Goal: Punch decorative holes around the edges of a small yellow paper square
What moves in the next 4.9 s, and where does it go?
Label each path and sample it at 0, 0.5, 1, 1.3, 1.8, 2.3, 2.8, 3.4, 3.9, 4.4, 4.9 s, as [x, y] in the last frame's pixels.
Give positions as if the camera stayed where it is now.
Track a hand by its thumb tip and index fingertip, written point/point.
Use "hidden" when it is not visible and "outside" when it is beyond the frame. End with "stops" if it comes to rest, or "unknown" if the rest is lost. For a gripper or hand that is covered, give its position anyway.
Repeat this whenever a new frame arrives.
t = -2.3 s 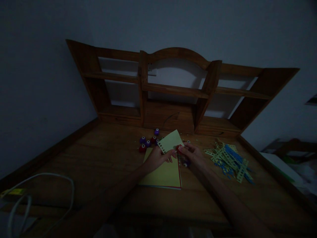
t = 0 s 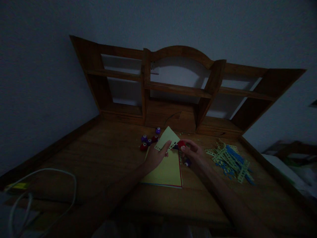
red craft punch: [181, 144] [183, 144] [184, 144] [186, 143] [186, 142] [186, 143] [187, 142] [187, 142] [189, 142] [188, 141] [183, 146]
left hand: [169, 143]/[169, 148] [169, 143]/[170, 147] [169, 142]/[171, 146] [169, 141]/[171, 146] [169, 141]/[171, 147] [169, 142]/[171, 147] [170, 142]/[172, 146] [170, 142]/[171, 147] [170, 142]/[172, 147] [170, 143]/[170, 147] [167, 140]/[165, 134]
right hand: [182, 148]/[182, 142] [188, 142]/[183, 140] [187, 143]/[185, 140] [186, 145]/[185, 139] [187, 144]/[186, 138] [186, 146]/[185, 138] [186, 145]/[185, 138] [187, 144]/[186, 138] [194, 138]/[188, 140] [191, 141]/[188, 137] [187, 147]/[184, 142]

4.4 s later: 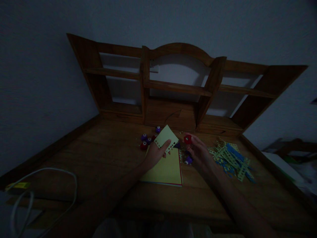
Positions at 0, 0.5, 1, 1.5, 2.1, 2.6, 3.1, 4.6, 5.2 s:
small yellow paper square: [166, 138] [165, 143] [170, 146] stops
red craft punch: [188, 139] [183, 144] [181, 149] [181, 150] [181, 151] [181, 150] [181, 149] [183, 144] [189, 146]
left hand: [170, 142]/[170, 146] [167, 139]/[165, 133] [175, 151]/[178, 150] [174, 152]/[178, 151] [174, 154]/[179, 153] [174, 155]/[179, 153] [175, 155]/[179, 154] [171, 142]/[165, 142] [176, 148]/[170, 146]
right hand: [191, 139]/[188, 135] [187, 145]/[184, 140] [184, 148]/[180, 145] [183, 149]/[179, 146] [183, 149]/[179, 147] [183, 148]/[180, 146] [184, 148]/[180, 147] [187, 143]/[184, 141] [182, 148]/[184, 143]

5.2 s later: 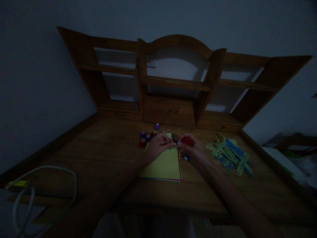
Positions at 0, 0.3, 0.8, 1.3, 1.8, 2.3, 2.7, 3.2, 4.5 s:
left hand: [174, 144]/[168, 143] [174, 145]/[168, 142] [175, 146]/[168, 143] [175, 145]/[171, 142] [176, 149]/[177, 144] [176, 147]/[178, 143] [177, 148]/[178, 144] [174, 143]/[175, 142] [174, 150]/[177, 145]
right hand: [180, 144]/[183, 139] [180, 144]/[181, 140] [179, 145]/[180, 140] [179, 146]/[180, 141] [178, 147]/[179, 141] [178, 146]/[179, 141] [178, 147]/[180, 142] [177, 147]/[179, 142] [177, 150]/[178, 143]

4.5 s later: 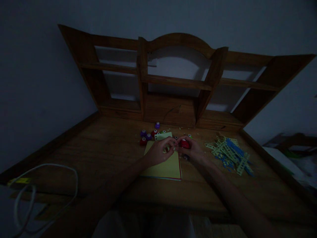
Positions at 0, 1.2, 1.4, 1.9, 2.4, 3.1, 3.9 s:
red craft punch: [185, 144] [185, 144] [185, 144] [185, 144] [185, 144] [193, 139] [199, 138]
right hand: [177, 149]/[179, 142] [178, 149]/[178, 142] [177, 149]/[178, 142] [178, 148]/[178, 142] [178, 149]/[178, 142] [185, 141]/[188, 138] [200, 131]/[196, 137]

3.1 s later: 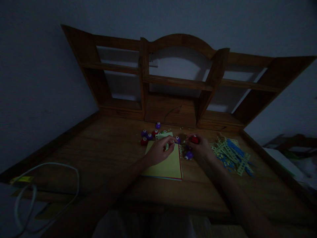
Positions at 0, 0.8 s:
right hand: [186, 142]/[188, 138] [201, 132]/[197, 138]

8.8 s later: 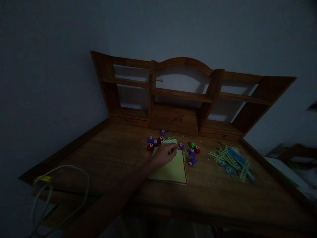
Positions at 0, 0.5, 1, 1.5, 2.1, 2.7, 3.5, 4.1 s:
small yellow paper square: [169, 142] [169, 142] [169, 142] [169, 142] [169, 142] [169, 142] [170, 147] [176, 140]
left hand: [175, 150]/[180, 149] [175, 149]/[180, 149] [175, 150]/[181, 150] [165, 139]/[166, 138] [160, 142]/[161, 138] [161, 140]/[163, 138] [166, 141]/[166, 139] unknown

